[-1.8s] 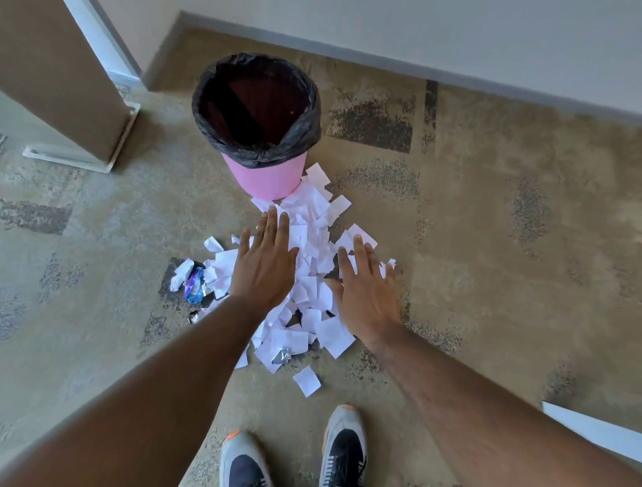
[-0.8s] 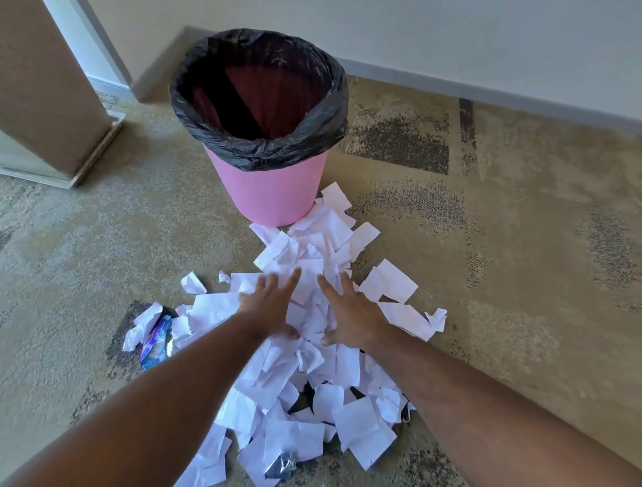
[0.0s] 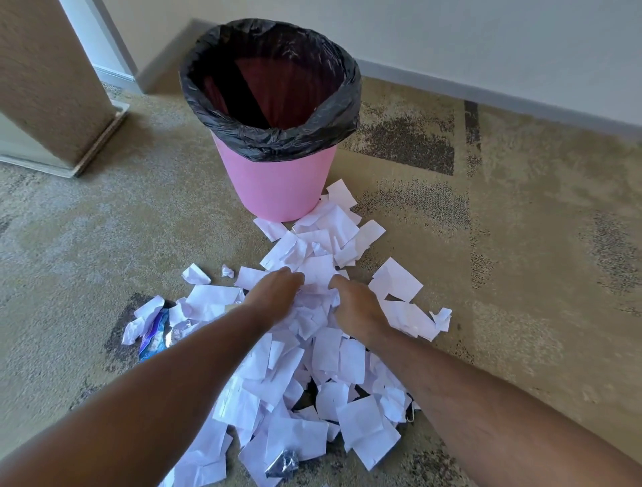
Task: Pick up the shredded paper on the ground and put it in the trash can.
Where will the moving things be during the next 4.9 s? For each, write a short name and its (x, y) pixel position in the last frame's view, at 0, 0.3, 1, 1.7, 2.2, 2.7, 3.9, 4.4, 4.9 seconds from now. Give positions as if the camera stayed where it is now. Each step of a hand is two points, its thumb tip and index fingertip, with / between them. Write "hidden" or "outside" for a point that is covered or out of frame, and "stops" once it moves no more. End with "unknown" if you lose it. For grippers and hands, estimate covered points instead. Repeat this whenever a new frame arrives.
bunch of white paper scraps: (314, 296) (319, 262) (315, 50) (298, 28) hidden hidden hidden hidden hidden
bunch of white paper scraps: hidden hidden hidden hidden (336, 352) (336, 352) (340, 338) (337, 235) (303, 121)
left hand: (286, 295)/(295, 287) (275, 266)/(293, 263) (234, 63)/(268, 45) (268, 50)/outside (294, 92)/(274, 17) (334, 330)/(328, 279) (310, 323)/(328, 321) (289, 223)/(316, 221) (238, 112)/(276, 119)
right hand: (339, 311)/(333, 293) (347, 277)/(338, 260) (356, 101)/(349, 65) (313, 98)/(302, 58) (329, 118)/(314, 80) (342, 313)/(352, 272) (357, 349)/(349, 336) (379, 251)/(357, 226) (340, 125)/(331, 99)

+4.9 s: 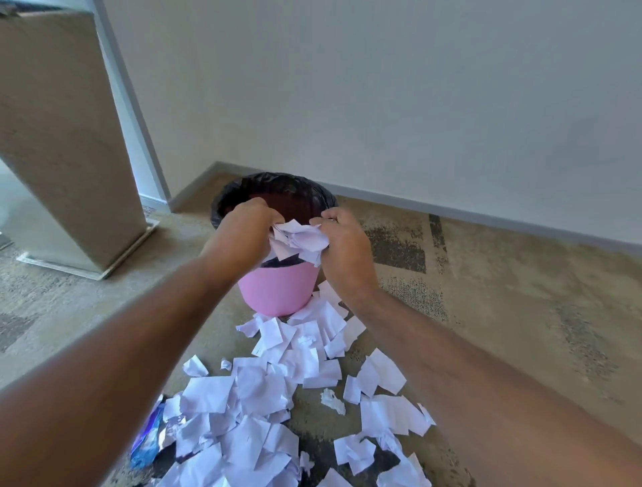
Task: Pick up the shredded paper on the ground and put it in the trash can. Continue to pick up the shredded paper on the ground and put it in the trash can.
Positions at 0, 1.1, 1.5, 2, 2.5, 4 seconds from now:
bunch of white paper scraps: (386, 402) (386, 402) (386, 402) (386, 402) (384, 402) (359, 381)
left hand: (252, 236)/(278, 240) (273, 229)/(281, 181) (295, 281)/(315, 254) (367, 439)/(368, 367) (365, 451)/(368, 363) (338, 379)/(350, 376)
right hand: (323, 243)/(316, 227) (304, 224)/(302, 192) (362, 303)/(358, 277) (386, 423)/(393, 359) (383, 444)/(392, 366) (368, 391)/(360, 382)

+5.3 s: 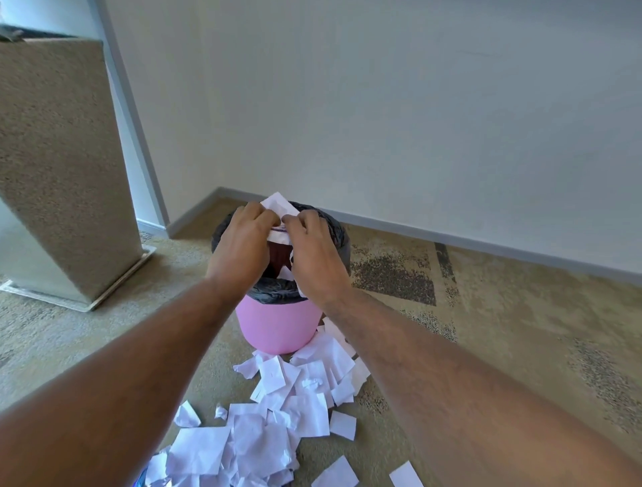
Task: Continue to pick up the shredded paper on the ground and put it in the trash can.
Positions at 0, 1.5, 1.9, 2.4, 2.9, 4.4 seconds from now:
bunch of white paper scraps: hidden outside outside outside outside (344, 344)
left hand: (256, 236)/(272, 225) outside/(373, 477) outside outside outside (311, 354)/(328, 337)
right hand: (303, 247)/(288, 223) outside/(390, 468) outside outside outside (362, 356)/(346, 352)

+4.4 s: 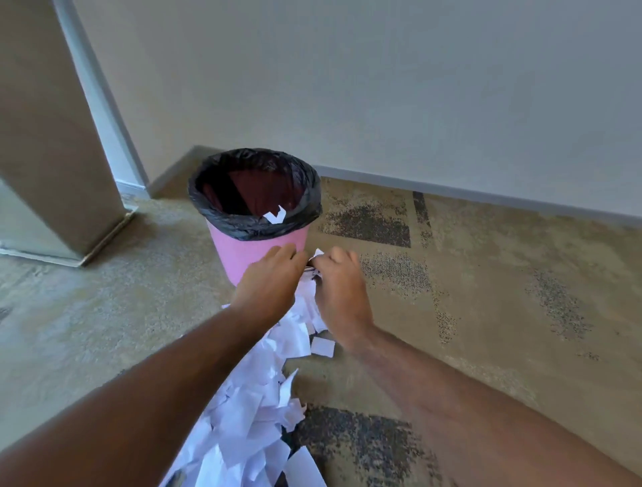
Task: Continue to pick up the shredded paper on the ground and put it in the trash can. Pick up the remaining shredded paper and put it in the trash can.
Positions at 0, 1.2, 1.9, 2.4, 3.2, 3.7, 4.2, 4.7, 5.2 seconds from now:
bunch of white paper scraps: (312, 266) (267, 201) hidden hidden hidden hidden hidden hidden hidden
bunch of white paper scraps: hidden hidden (240, 419) (240, 419) (260, 424) (268, 418) (274, 337) (279, 207) (262, 169)
left hand: (285, 278)/(299, 263) (266, 201)/(258, 164) (261, 320)/(263, 304) (256, 453)/(217, 373) (258, 447)/(253, 396) (255, 416)/(264, 409) (251, 331)/(272, 321) (256, 208)/(273, 200) (253, 185)/(262, 160)
right hand: (330, 277)/(316, 274) (279, 211)/(272, 169) (296, 316)/(284, 289) (278, 443)/(271, 370) (278, 440)/(262, 402) (281, 419)/(275, 416) (285, 329)/(275, 323) (294, 210)/(281, 199) (278, 180)/(266, 164)

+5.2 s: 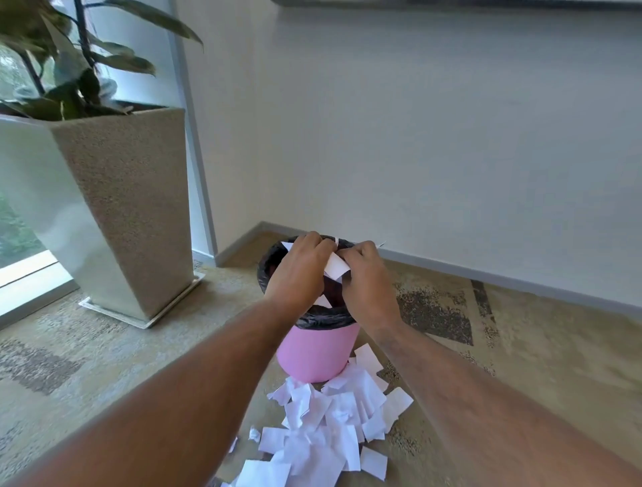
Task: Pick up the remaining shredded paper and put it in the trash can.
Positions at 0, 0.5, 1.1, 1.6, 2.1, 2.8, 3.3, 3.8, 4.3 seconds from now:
bunch of white paper scraps: outside outside outside outside outside outside outside (332, 422) (335, 294)
left hand: (321, 277)/(331, 254) (328, 287)/(332, 249) (308, 316)/(321, 283) outside outside outside outside (313, 425)/(320, 406) (314, 298)/(320, 284)
right hand: (345, 274)/(335, 258) (339, 285)/(339, 264) (361, 309)/(350, 292) outside/(339, 460) outside outside outside (336, 427)/(336, 414) (339, 302)/(340, 288)

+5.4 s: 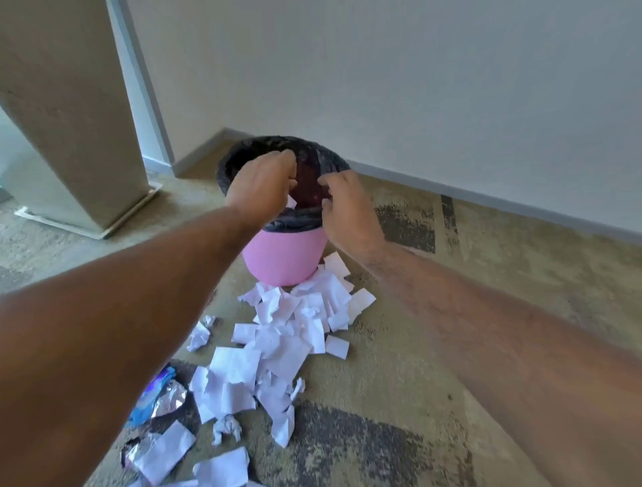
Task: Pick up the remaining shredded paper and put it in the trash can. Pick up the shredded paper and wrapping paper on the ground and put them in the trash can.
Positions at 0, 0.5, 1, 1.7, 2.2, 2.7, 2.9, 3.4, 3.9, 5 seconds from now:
square white paper scrap: outside outside outside (265, 475) (220, 429) outside outside (158, 451) hidden hidden
crumpled white paper scraps: outside outside outside (329, 475) (263, 459) outside outside outside outside (185, 455)
white paper pieces: (166, 452) (166, 452) (166, 452) (166, 452) (166, 452) (166, 452) (166, 452) (171, 445) (175, 438) (138, 454)
left hand: (289, 181)/(286, 179) (332, 412)/(321, 404) outside (261, 442)/(271, 441) (234, 424)/(240, 404) outside outside (160, 470)/(154, 435) (165, 456)/(156, 442) (132, 469)/(127, 473)
right hand: (329, 202)/(321, 181) (347, 397)/(339, 382) outside (346, 441)/(339, 445) (277, 406)/(278, 403) outside outside outside/(228, 454) outside (221, 434)/(218, 425)

